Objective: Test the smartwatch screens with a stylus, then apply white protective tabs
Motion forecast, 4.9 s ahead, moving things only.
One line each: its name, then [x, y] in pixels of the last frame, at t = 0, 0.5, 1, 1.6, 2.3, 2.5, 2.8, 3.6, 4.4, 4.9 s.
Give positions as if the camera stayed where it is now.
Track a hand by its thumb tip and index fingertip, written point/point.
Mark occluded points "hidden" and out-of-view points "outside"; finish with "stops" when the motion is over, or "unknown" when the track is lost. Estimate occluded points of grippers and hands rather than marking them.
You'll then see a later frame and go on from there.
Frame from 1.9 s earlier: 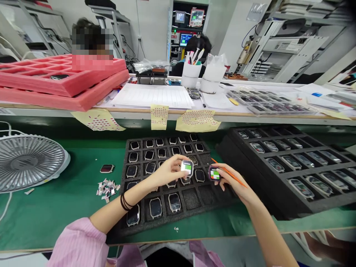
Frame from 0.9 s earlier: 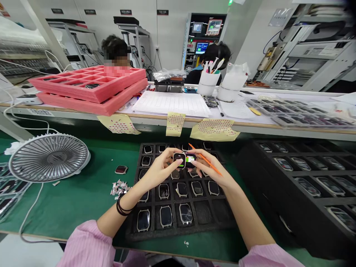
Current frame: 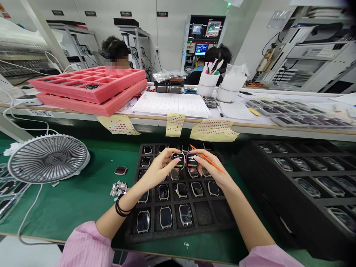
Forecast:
left hand: [181, 159]/[181, 154] [184, 166]/[181, 155] [182, 161]/[181, 155] [180, 158]/[182, 158] [182, 159]/[182, 157] [183, 161]/[181, 156] [181, 157]/[181, 157] [180, 159]/[180, 155] [183, 165]/[179, 156] [180, 156]/[178, 159]
right hand: [194, 157]/[189, 154] [191, 166]/[188, 155] [191, 164]/[188, 155] [194, 157]/[189, 155] [193, 158]/[191, 154] [193, 160]/[191, 154] [195, 156]/[192, 154] [194, 158]/[191, 155] [191, 165]/[192, 156] [194, 157]/[194, 158]

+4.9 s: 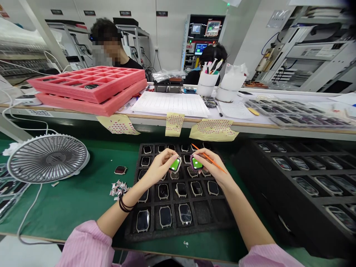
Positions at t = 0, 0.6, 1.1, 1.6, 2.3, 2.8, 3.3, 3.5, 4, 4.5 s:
silver smartwatch: [175, 164] [177, 158] [177, 158] [178, 159] [180, 168] [182, 172] [182, 173] [181, 169] stops
purple smartwatch: [197, 162] [195, 158] [196, 157] [194, 160] [187, 163] [190, 168] [190, 169] [188, 166] stops
orange stylus: [209, 159] [208, 157] [208, 157] [208, 157] [200, 166] [206, 170] [205, 171] [205, 163] [225, 175] [229, 183]
left hand: [180, 156]/[177, 158] [182, 164]/[179, 153] [183, 167]/[180, 152] [183, 169]/[179, 153] [179, 170]/[187, 158] [182, 175]/[191, 161] [185, 176]/[193, 162] [182, 171]/[189, 158] stops
right hand: [193, 157]/[193, 157] [190, 163]/[192, 154] [191, 163]/[193, 153] [195, 155]/[192, 153] [184, 168]/[180, 153] [188, 173]/[184, 162] [185, 175]/[181, 164] [197, 159]/[187, 151] [223, 161]/[203, 177] [222, 168]/[202, 179]

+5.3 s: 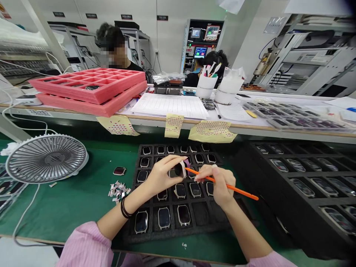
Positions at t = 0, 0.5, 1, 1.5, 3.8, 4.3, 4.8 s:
silver smartwatch: [180, 169] [180, 167] [182, 165] [177, 159] [198, 218] stops
purple smartwatch: [187, 164] [186, 165] [188, 162] [188, 161] [219, 217] stops
orange stylus: [222, 183] [212, 169] [205, 167] [208, 166] outside [126, 188] [100, 182]
left hand: [180, 174]/[189, 159] [180, 171]/[186, 157] [186, 174]/[186, 154] [182, 167]/[179, 153] unknown
right hand: [213, 169]/[195, 181] [203, 157]/[193, 165] [184, 169]/[200, 167] [190, 159]/[203, 165] outside [151, 250]/[156, 240] [149, 249]/[153, 246]

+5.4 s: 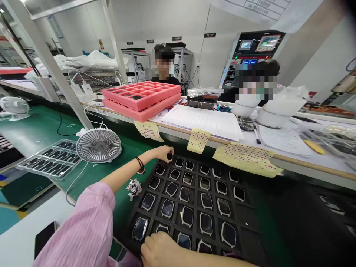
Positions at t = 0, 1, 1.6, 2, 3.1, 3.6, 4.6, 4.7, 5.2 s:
stack of silver smartwatches: [170, 156] [193, 163] [207, 168] [188, 166] [160, 189] [162, 187] [168, 194] [167, 195] [165, 201]
left hand: [169, 162]/[173, 155] [188, 168]/[196, 165] [203, 171]/[214, 167] [185, 170]/[192, 160] [133, 186]/[133, 185] [139, 182]/[142, 177] [159, 187]/[163, 186] [156, 186]/[160, 192] [154, 193]/[162, 188]
right hand: [140, 262]/[146, 255] [140, 261]/[147, 250] [141, 262]/[148, 250] [183, 171]/[183, 166] [160, 183]/[154, 180] [163, 183]/[157, 177] [167, 197]/[166, 180] [167, 197]/[165, 180] [163, 201]/[159, 181]

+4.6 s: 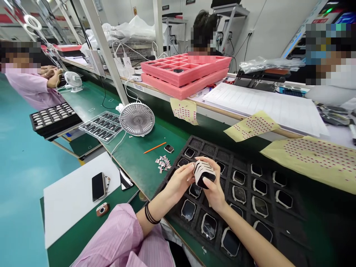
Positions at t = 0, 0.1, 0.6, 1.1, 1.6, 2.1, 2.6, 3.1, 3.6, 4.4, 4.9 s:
stack of silver smartwatches: [204, 174] [204, 175] [199, 180] [199, 177] [204, 177] [208, 181] [211, 179] [208, 180] [203, 187] [201, 174] [206, 178]
left hand: [194, 166]/[197, 166] [191, 164]/[193, 171] [190, 170]/[195, 168] [161, 171]/[160, 171] [191, 169]/[192, 168] [198, 170]/[199, 168] [195, 175]/[202, 168] [194, 182]/[204, 173] [190, 182]/[198, 168] [160, 169]/[161, 169] [192, 175]/[195, 171]
right hand: [203, 177]/[202, 161] [205, 177]/[201, 161] [199, 179]/[194, 161] [202, 174]/[199, 154] [205, 177]/[205, 155] [208, 185]/[214, 164] [210, 183]/[217, 162] [210, 182]/[215, 158] [210, 182]/[195, 156] [207, 170]/[198, 151] [208, 175]/[206, 155]

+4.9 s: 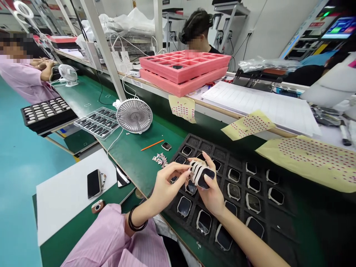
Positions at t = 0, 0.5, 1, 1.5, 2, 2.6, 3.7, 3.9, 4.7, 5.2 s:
stack of silver smartwatches: [202, 175] [207, 175] [196, 173] [200, 170] [204, 174] [201, 171] [197, 166] [195, 166] [191, 172] [196, 166]
left hand: [189, 172]/[191, 169] [197, 178]/[200, 162] [176, 170]/[180, 158] [160, 162]/[162, 165] [199, 169]/[198, 168] [193, 171]/[194, 172] [191, 171]/[203, 161] [190, 170]/[200, 161] [197, 186]/[198, 164] [184, 160]/[187, 157]
right hand: [204, 172]/[203, 153] [205, 176]/[210, 156] [195, 172]/[197, 153] [200, 167]/[201, 152] [204, 174]/[206, 156] [200, 175]/[203, 156] [190, 165]/[198, 147] [188, 167]/[195, 147] [188, 174]/[188, 166] [193, 165]/[192, 159]

